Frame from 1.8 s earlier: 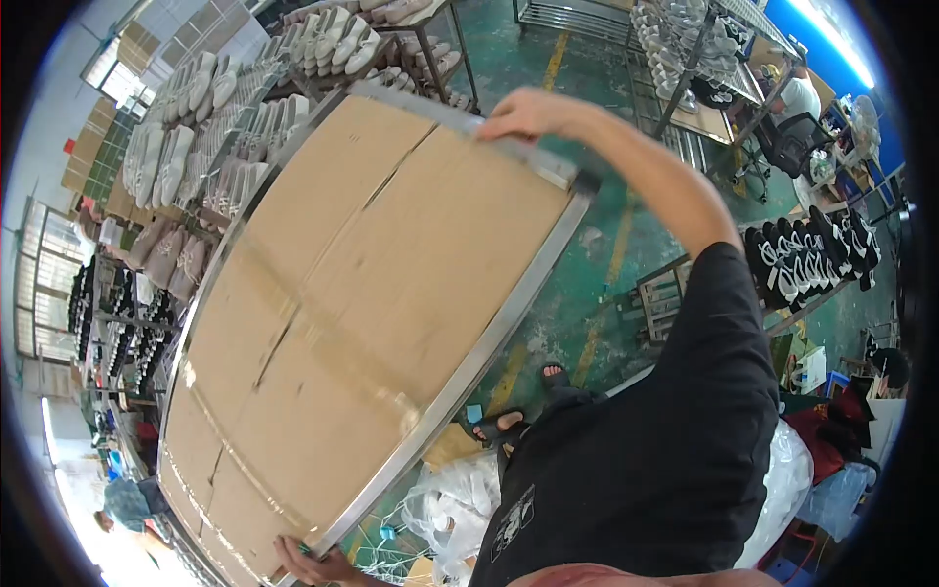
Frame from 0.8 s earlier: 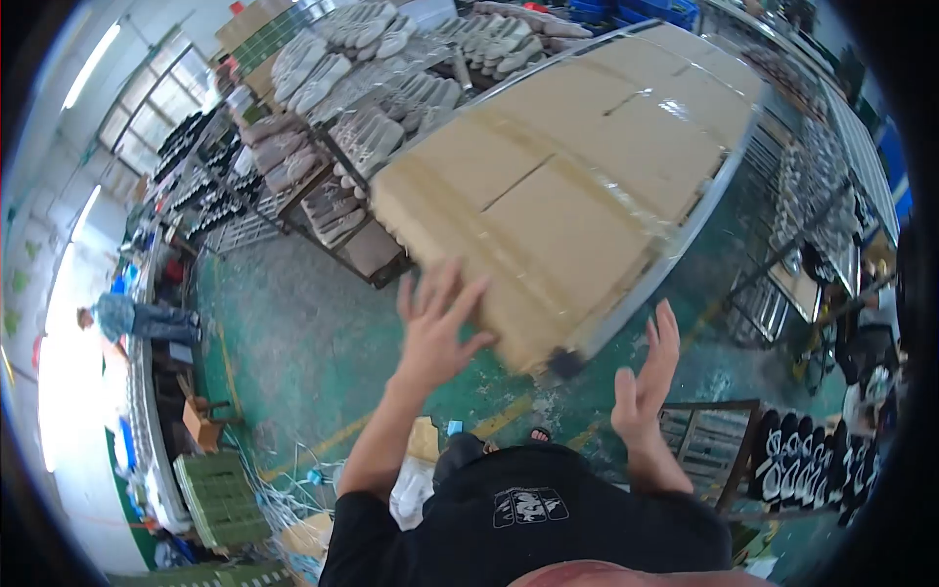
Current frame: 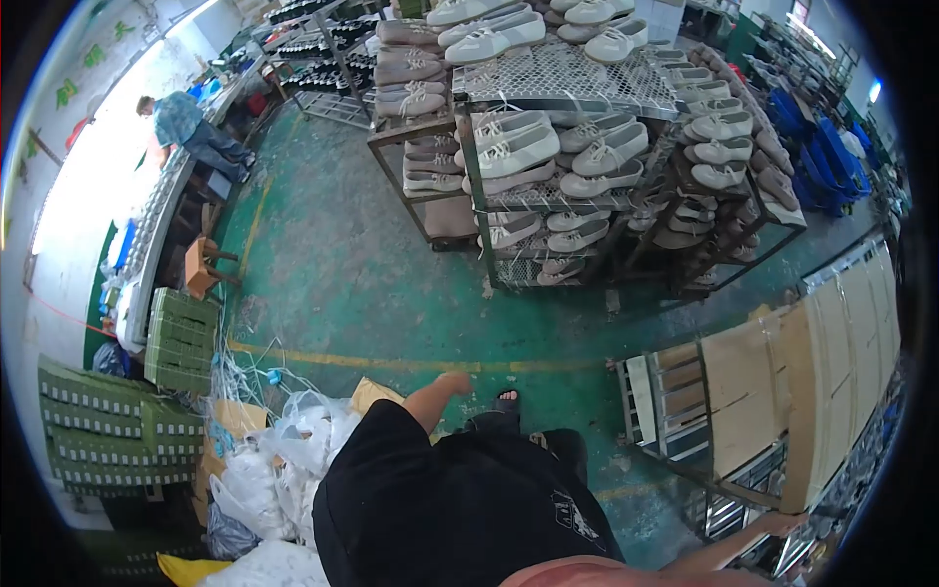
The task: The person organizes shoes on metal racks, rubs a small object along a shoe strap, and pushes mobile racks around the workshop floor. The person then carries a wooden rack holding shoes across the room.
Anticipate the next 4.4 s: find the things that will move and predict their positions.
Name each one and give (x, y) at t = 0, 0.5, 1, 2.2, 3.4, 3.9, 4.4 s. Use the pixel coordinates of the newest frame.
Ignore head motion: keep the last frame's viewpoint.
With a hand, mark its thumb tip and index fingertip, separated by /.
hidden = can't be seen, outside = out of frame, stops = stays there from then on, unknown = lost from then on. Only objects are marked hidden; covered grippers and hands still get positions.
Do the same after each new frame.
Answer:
metal rack with cardboard-lined shelves: (778, 404) (799, 360) (799, 360) (799, 360) hidden hidden hidden
metal rack of black shoes: (326, 59) (326, 59) (326, 59) (326, 59) (326, 59) (326, 59) (275, 24)
left hand: (477, 391)/(466, 388) (531, 374)/(525, 374) (388, 375)/(390, 382) (250, 243)/(253, 248) (350, 45)/(349, 44) (349, 39)/(346, 42) (272, 38)/(282, 40)
right hand: (801, 514)/(801, 513) (809, 433)/(804, 440) (550, 374)/(555, 387) (407, 139)/(416, 146) (324, 161)/(323, 170) (271, 200)/(267, 207) (340, 161)/(343, 167)

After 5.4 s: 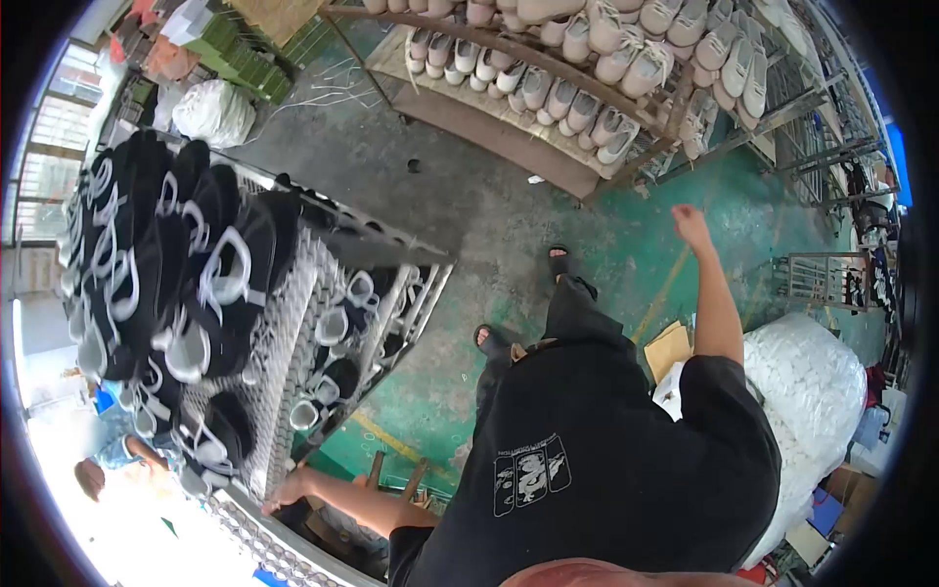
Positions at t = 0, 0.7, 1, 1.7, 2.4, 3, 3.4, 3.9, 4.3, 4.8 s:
metal rack of black shoes: (249, 316) (247, 363) stops
brown wooden rack of pink shoes: (528, 73) (550, 41) (547, 38) outside outside outside (319, 27) (241, 51) (208, 81) (187, 105)
left hand: (263, 505)/(267, 484) (548, 240)/(537, 243) (514, 113)/(513, 121) (385, 27)/(391, 33) outside outside/(338, 4) (273, 10)/(285, 23) (206, 51)/(215, 64) (168, 89)/(179, 96) (146, 120)/(157, 127)
right hand: (673, 204)/(675, 206) (680, 70)/(671, 86) (673, 62)/(669, 79) (693, 133)/(690, 149) (416, 22)/(418, 31) (328, 17)/(335, 27) (264, 39)/(273, 50) (201, 78)/(211, 84) (175, 114)/(187, 117) (162, 125)/(169, 125)

